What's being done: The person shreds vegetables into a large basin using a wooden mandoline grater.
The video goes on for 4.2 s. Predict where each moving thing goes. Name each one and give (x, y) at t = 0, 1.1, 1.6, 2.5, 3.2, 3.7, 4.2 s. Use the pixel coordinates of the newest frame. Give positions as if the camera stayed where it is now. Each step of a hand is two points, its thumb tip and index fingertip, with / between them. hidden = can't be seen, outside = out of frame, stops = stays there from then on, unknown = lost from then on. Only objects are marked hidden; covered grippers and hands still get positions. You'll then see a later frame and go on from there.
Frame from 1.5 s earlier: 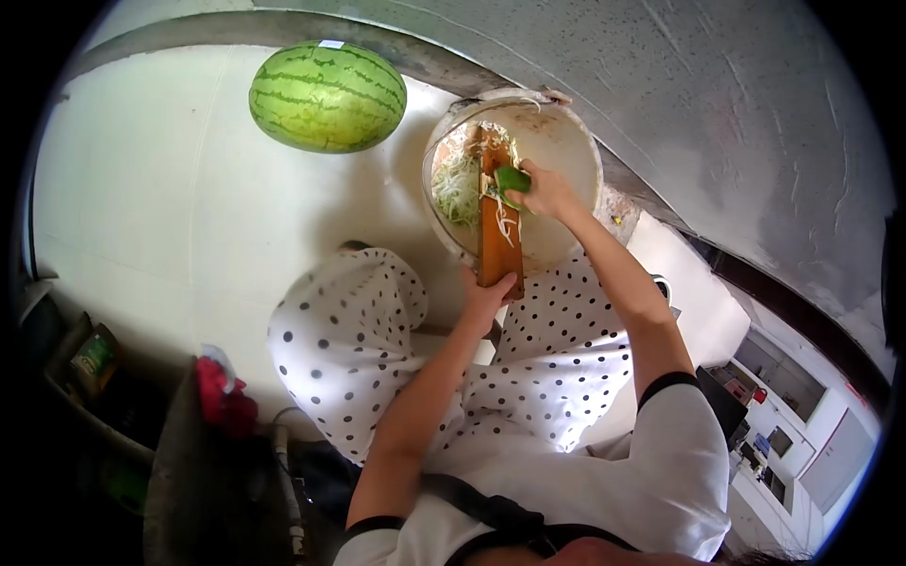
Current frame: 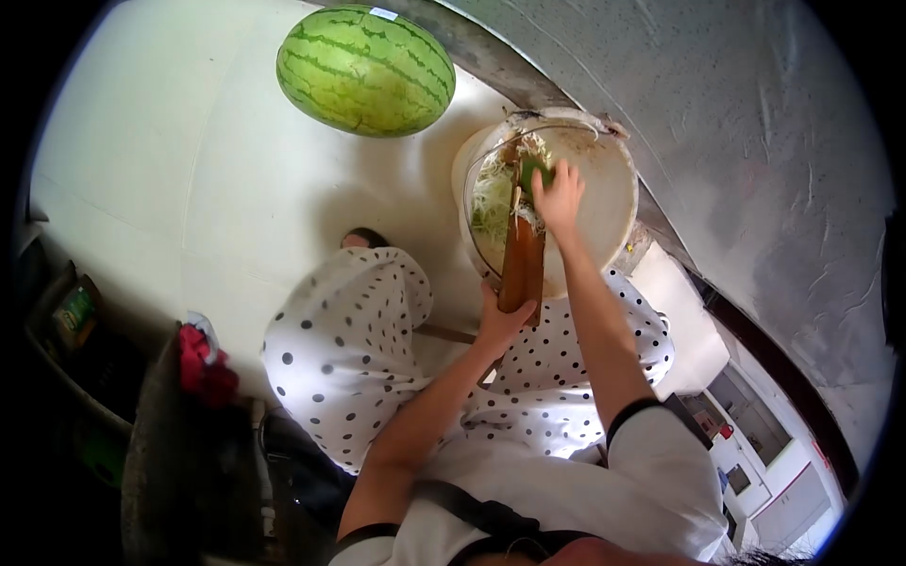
green gourd piece: (535, 174) (543, 184) (543, 229) (561, 246) (531, 223) (532, 209) (549, 226)
right hand: (536, 175)/(552, 168) (545, 189)/(563, 181) (562, 236)/(563, 222) (582, 236)/(573, 228) (535, 253)/(554, 209) (536, 235)/(535, 190) (549, 236)/(556, 211)

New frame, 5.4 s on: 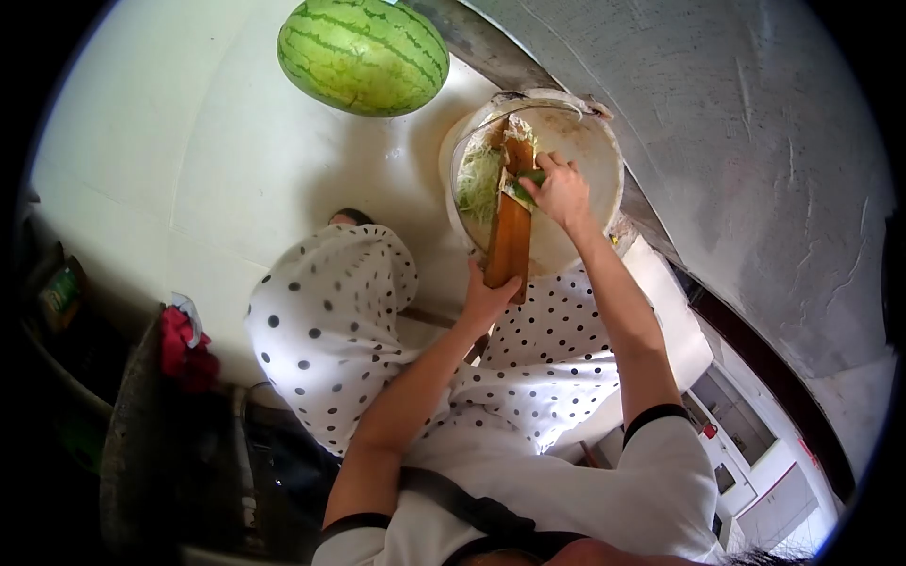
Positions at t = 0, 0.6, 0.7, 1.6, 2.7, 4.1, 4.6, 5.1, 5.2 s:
green gourd piece: (529, 183) (526, 195) (530, 160) (525, 155) (521, 197) (524, 159) (516, 209) (524, 147) (521, 181)
right hand: (530, 179)/(537, 164) (524, 198)/(529, 188) (529, 163)/(530, 151) (525, 168)/(531, 160) (529, 201)/(529, 192) (527, 172)/(529, 167) (520, 214)/(524, 213) (524, 161)/(526, 156) (526, 181)/(529, 176)

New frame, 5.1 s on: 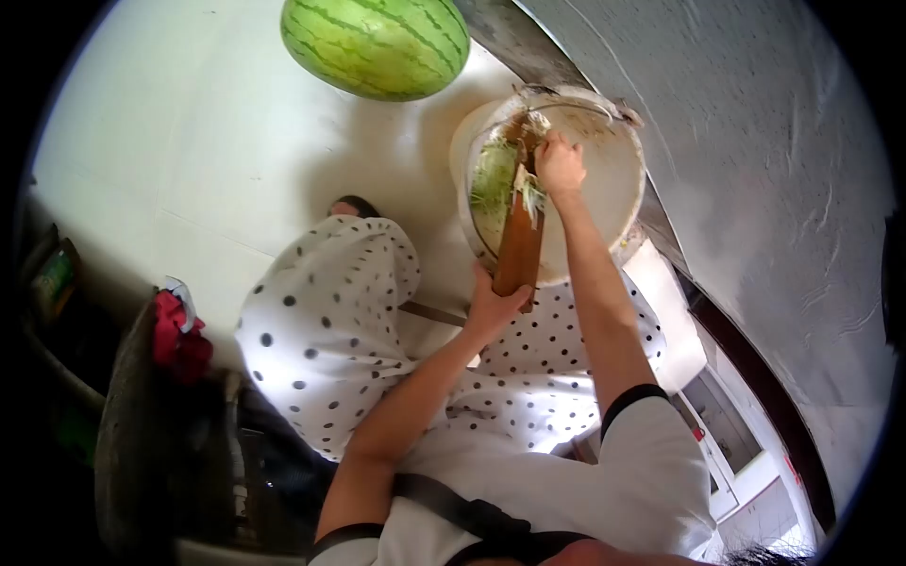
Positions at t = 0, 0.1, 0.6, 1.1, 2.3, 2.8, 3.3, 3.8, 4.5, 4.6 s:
green gourd piece: (544, 146) (538, 183) (533, 212) (530, 156) (547, 190) (563, 198) (549, 225) (544, 171) (542, 195) (539, 195)
right hand: (542, 160)/(544, 155) (543, 183)/(547, 177) (536, 214)/(539, 205) (543, 150)/(544, 141) (554, 192)/(554, 186) (561, 185)/(573, 186) (548, 213)/(557, 210) (557, 153)/(558, 154) (561, 182)/(555, 185) (558, 178)/(554, 182)

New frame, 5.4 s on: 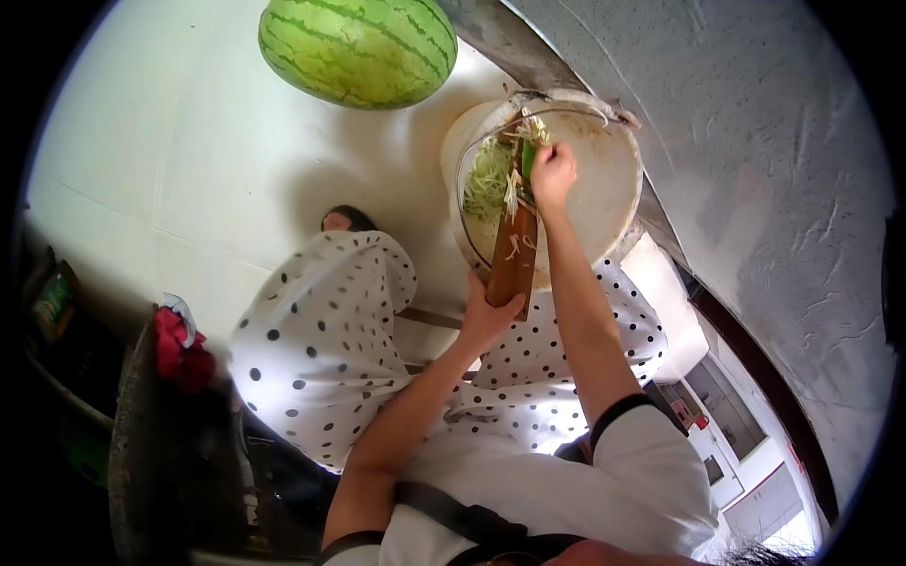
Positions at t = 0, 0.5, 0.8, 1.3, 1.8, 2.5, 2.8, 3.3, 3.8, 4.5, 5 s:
green gourd piece: (532, 160) (525, 197) (526, 209) (528, 160) (525, 206) (527, 216) (536, 177) (542, 209) (538, 200) (548, 197) (554, 195)
right hand: (553, 153)/(551, 156) (541, 160)/(547, 146) (541, 185)/(551, 172) (531, 167)/(541, 146) (544, 177)/(553, 158) (542, 200)/(542, 204) (531, 177)/(544, 169) (564, 204)/(555, 199) (537, 204)/(552, 186) (532, 158)/(537, 158) (553, 182)/(562, 179)

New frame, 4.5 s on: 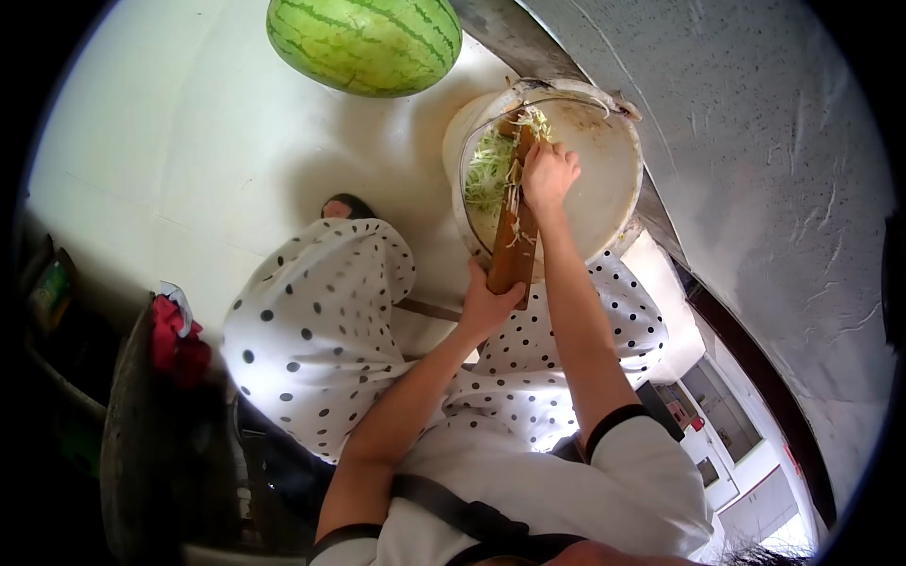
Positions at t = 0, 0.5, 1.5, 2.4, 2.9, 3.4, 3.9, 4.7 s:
green gourd piece: (549, 187) (555, 186) (537, 184) (537, 195) (535, 151) (532, 198) (532, 173) (528, 170)
right hand: (533, 149)/(539, 149) (554, 173)/(563, 171) (532, 179)/(537, 172) (537, 181)/(540, 180) (537, 140)/(543, 144) (532, 187)/(535, 191) (534, 165)/(540, 169) (539, 151)/(540, 169)

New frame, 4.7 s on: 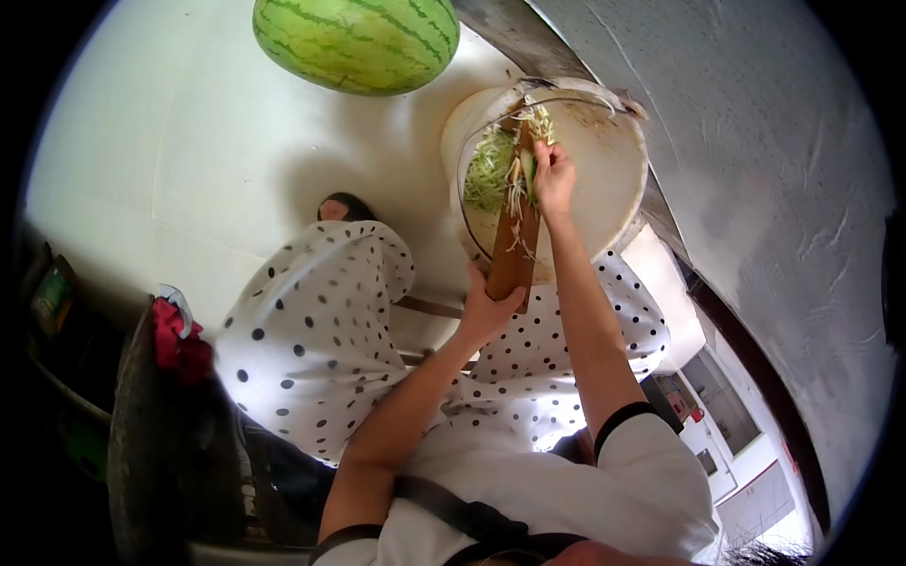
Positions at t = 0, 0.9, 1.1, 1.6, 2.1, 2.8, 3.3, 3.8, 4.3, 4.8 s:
green gourd piece: (529, 168) (535, 150) (527, 204) (533, 163) (532, 168) (538, 208) (572, 208) (545, 199) (539, 182) (543, 196)
right hand: (541, 150)/(542, 167) (536, 149)/(541, 164) (536, 179)/(539, 191) (545, 139)/(552, 145) (550, 145)/(557, 152) (539, 198)/(553, 198) (590, 196)/(572, 193) (542, 194)/(552, 182) (536, 173)/(543, 166) (545, 186)/(551, 179)

